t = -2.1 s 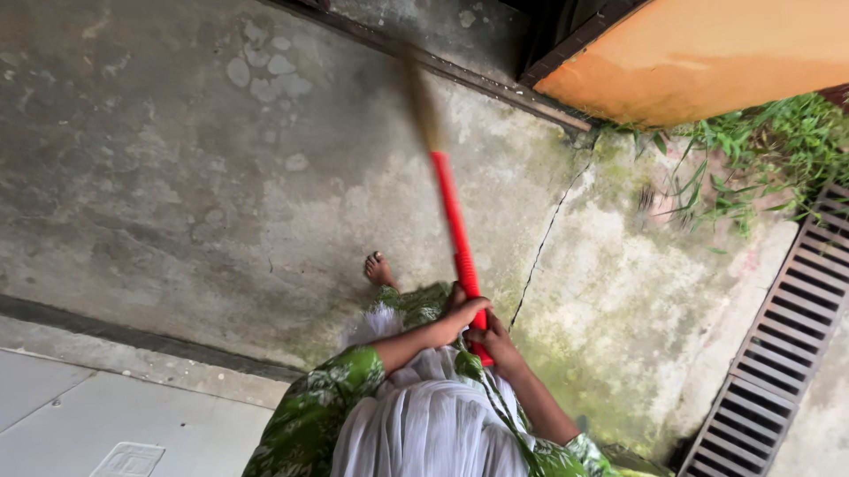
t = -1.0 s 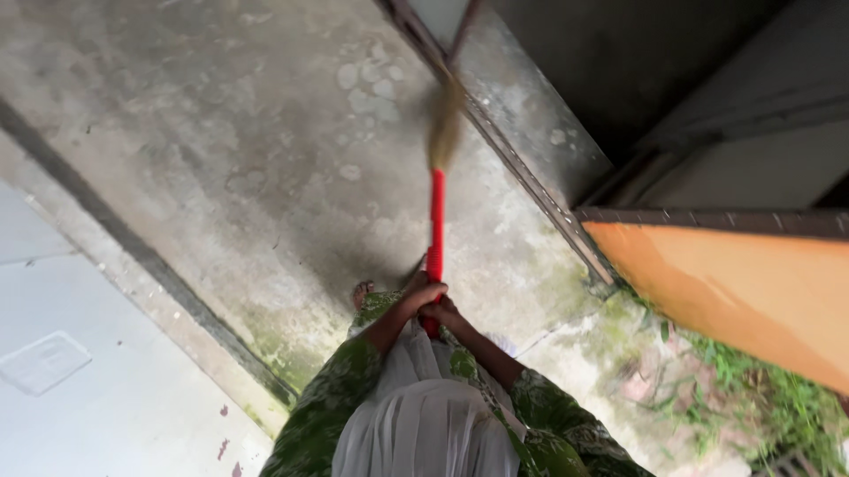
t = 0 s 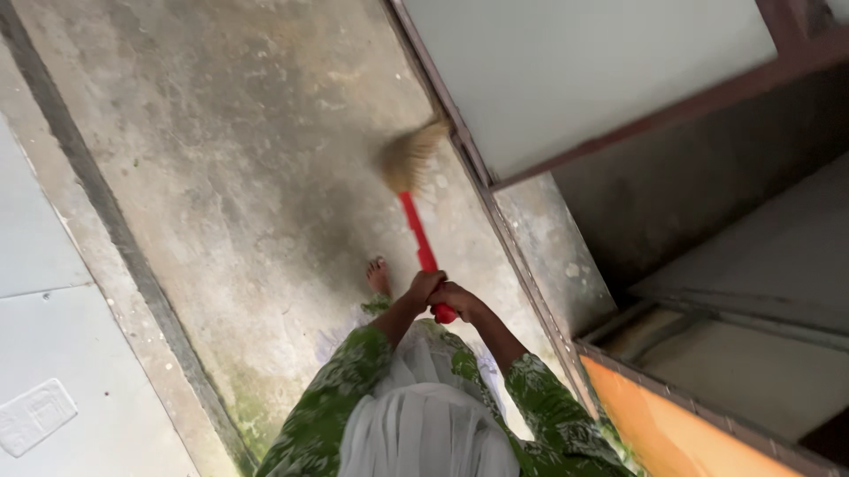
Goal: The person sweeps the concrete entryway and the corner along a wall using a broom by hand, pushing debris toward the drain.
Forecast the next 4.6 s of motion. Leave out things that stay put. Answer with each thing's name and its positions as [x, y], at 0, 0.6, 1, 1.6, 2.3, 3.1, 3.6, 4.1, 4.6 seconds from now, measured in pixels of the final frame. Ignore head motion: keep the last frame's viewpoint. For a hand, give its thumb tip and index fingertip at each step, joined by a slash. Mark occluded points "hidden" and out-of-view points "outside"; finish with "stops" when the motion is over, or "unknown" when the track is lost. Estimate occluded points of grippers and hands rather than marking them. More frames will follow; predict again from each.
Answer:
grass broom with red handle: [414, 223] [424, 134] [344, 72] [372, 28] outside outside outside outside outside
left hand: [451, 270]/[451, 274] [439, 201]/[433, 204] [423, 113]/[410, 123] [432, 69]/[425, 84] [396, 3]/[396, 20] outside outside outside outside
right hand: [427, 300]/[426, 298] [412, 221]/[412, 218] [427, 149]/[417, 141] [432, 97]/[422, 91] [381, 21]/[381, 32] outside outside outside outside

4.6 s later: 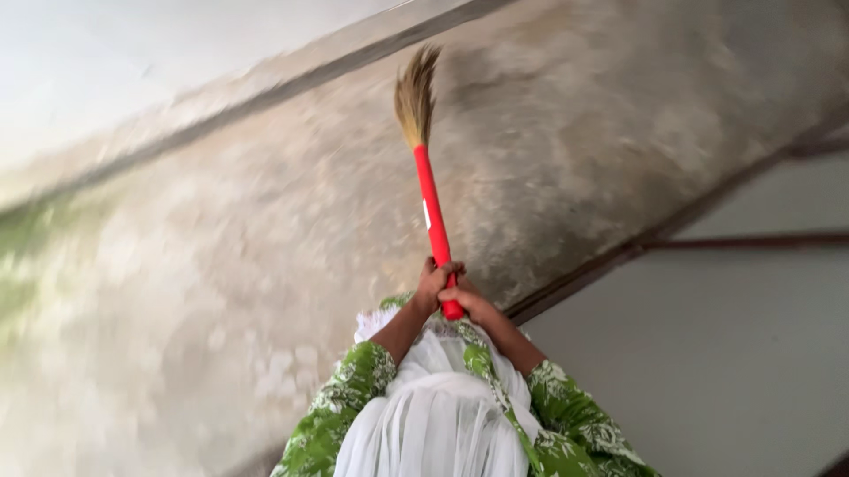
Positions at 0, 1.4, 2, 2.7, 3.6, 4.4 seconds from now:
grass broom with red handle: [427, 182] [276, 240] [193, 315] [85, 385] [22, 369] [37, 244]
left hand: [456, 262]/[449, 259] [350, 283]/[338, 282] [265, 310]/[274, 315] [179, 356]/[183, 362] [118, 336]/[123, 350] [102, 296]/[111, 295]
right hand: [442, 294]/[434, 282] [348, 315]/[346, 308] [248, 350]/[252, 352] [177, 384]/[182, 380] [110, 364]/[118, 362] [67, 329]/[79, 334]

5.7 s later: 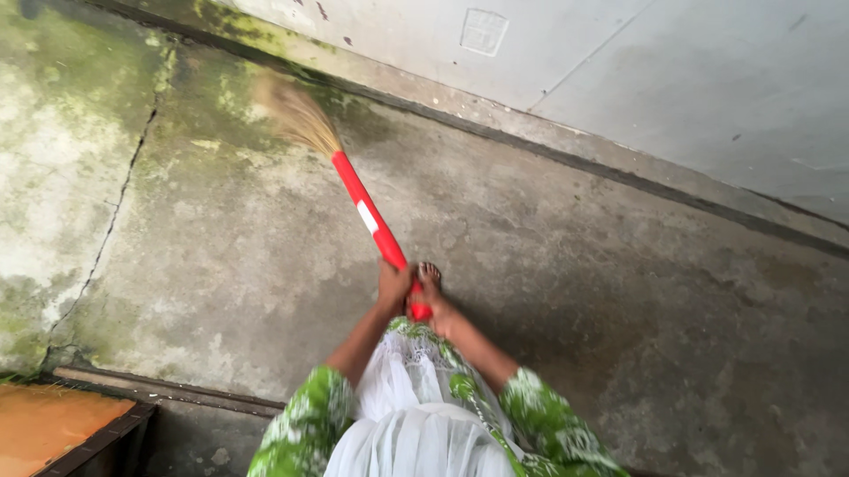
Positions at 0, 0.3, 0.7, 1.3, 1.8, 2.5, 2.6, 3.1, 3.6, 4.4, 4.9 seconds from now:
grass broom with red handle: [358, 195] [465, 192] [467, 216] [556, 283] [606, 323] [712, 348] [703, 334] [709, 416] [728, 451] outside outside
left hand: [414, 266]/[397, 264] [466, 253]/[458, 254] [459, 289]/[447, 277] [542, 337]/[535, 339] [586, 390]/[574, 383] [646, 384]/[636, 375] [643, 380]/[634, 365] [652, 435]/[644, 425] outside outside outside
right hand: [411, 294]/[411, 283] [440, 260]/[434, 263] [439, 310]/[432, 305] [527, 332]/[514, 334] [581, 401]/[570, 388] [636, 380]/[636, 367] [639, 385]/[634, 371] [661, 424]/[648, 413] outside outside outside

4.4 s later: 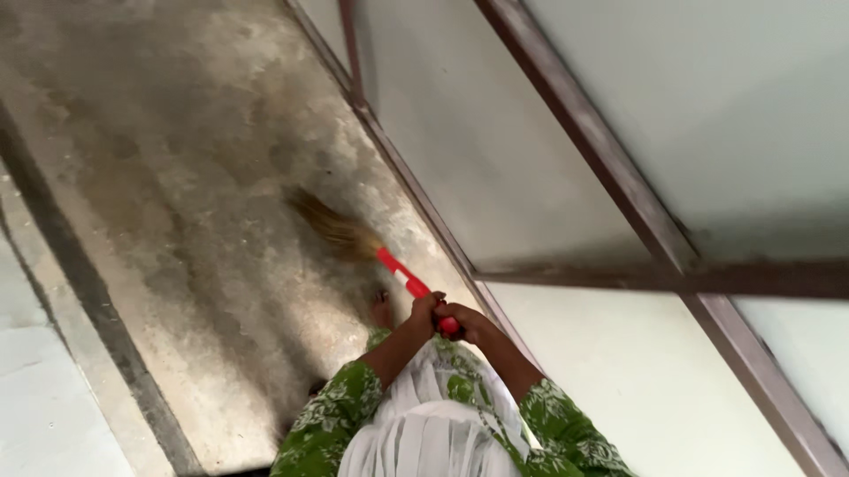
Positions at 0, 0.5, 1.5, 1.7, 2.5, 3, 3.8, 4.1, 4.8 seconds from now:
grass broom with red handle: [393, 265] [321, 225] [234, 43] outside outside outside outside outside outside
left hand: [442, 289]/[446, 292] [388, 257]/[378, 263] [295, 56]/[309, 60] [244, 6]/[261, 2] outside outside outside outside outside
right hand: [435, 308]/[433, 316] [389, 287]/[384, 282] [279, 65]/[279, 75] [238, 10]/[240, 19] outside outside outside outside outside

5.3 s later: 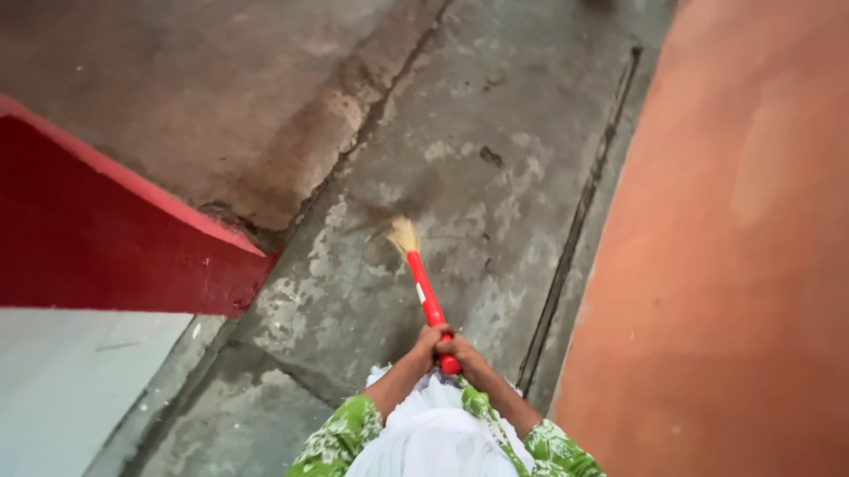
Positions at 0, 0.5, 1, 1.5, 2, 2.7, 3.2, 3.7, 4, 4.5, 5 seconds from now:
grass broom with red handle: [422, 282] [409, 274] [452, 246] [420, 261] [409, 208] [324, 155] [259, 160] [257, 121] [295, 107] [243, 87] [200, 35]
left hand: [455, 327]/[450, 330] [463, 303]/[467, 309] [481, 280]/[473, 282] [465, 284]/[465, 290] [442, 245]/[435, 246] [371, 199]/[365, 198] [333, 155]/[335, 162] [339, 130]/[330, 142] [357, 125]/[355, 131] [321, 107]/[321, 114] [254, 60]/[255, 69]
right hand: [436, 346]/[431, 347] [459, 325]/[450, 325] [466, 293]/[462, 291] [455, 302]/[450, 306] [433, 262]/[432, 259] [363, 217]/[360, 216] [342, 177]/[337, 179] [349, 148]/[339, 148] [345, 132]/[348, 138] [322, 123]/[319, 126] [240, 77]/[242, 78]

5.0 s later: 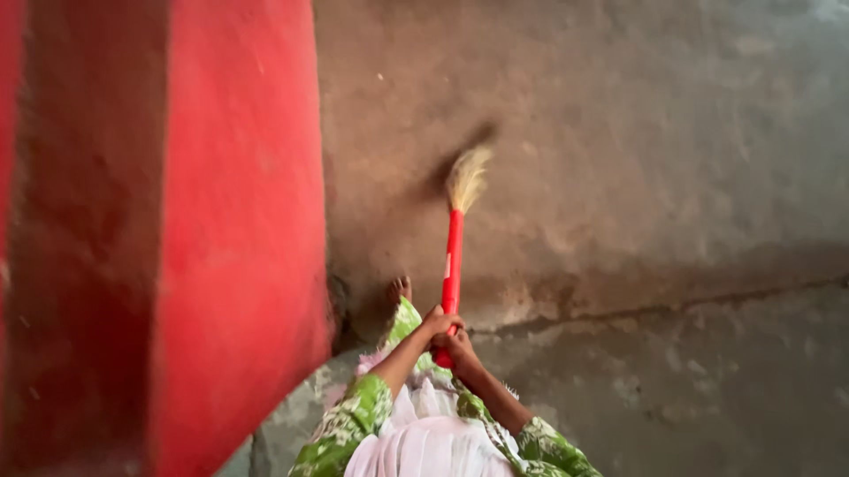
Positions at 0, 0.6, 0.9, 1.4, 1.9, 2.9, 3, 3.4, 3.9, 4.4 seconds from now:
grass broom with red handle: [454, 254] [424, 183] [467, 155] [443, 151] [513, 86] outside outside outside outside outside
left hand: [468, 320]/[460, 321] [448, 255]/[440, 258] [475, 225]/[468, 224] [491, 199]/[488, 206] [529, 157]/[522, 154] [467, 21]/[461, 27] [462, 7]/[456, 14] outside outside outside
right hand: [437, 337]/[438, 333] [426, 261]/[422, 261] [438, 238]/[437, 237] [478, 202]/[475, 200] [502, 169]/[498, 169] [441, 16]/[437, 19] [441, 4]/[438, 6] outside outside outside

